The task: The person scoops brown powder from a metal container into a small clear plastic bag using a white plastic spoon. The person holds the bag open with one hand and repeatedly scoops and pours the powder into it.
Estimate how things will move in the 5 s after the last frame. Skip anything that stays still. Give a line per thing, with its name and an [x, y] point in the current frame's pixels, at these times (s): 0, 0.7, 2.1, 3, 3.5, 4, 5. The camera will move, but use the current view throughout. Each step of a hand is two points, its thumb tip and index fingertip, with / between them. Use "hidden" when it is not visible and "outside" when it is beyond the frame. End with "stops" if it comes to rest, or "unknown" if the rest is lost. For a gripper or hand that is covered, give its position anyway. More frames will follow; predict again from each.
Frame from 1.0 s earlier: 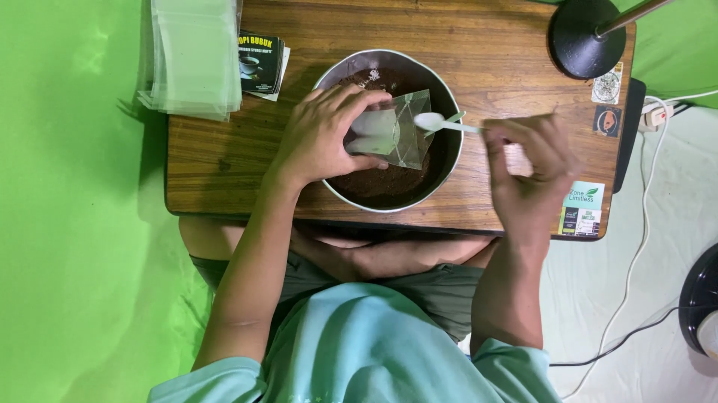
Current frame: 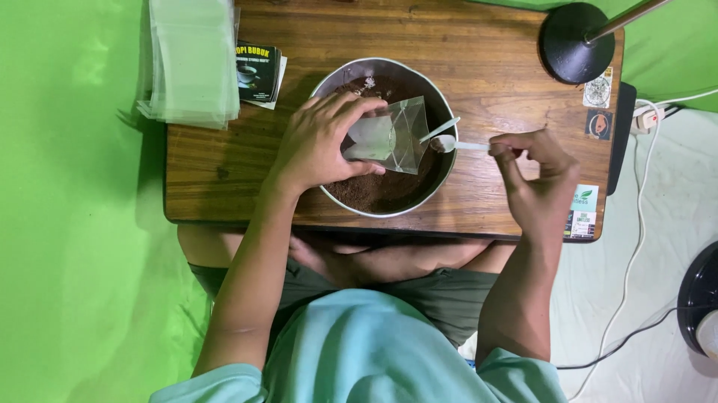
white plastic spoon: [462, 146] [463, 142] [471, 140] [465, 140] [465, 148] [420, 161] [458, 148]
right hand: [492, 143]/[490, 147] [496, 145]/[489, 150] [500, 149]/[505, 141] [496, 145]/[500, 139] [494, 148]/[493, 139] [435, 155]/[434, 155] [488, 146]/[488, 143]

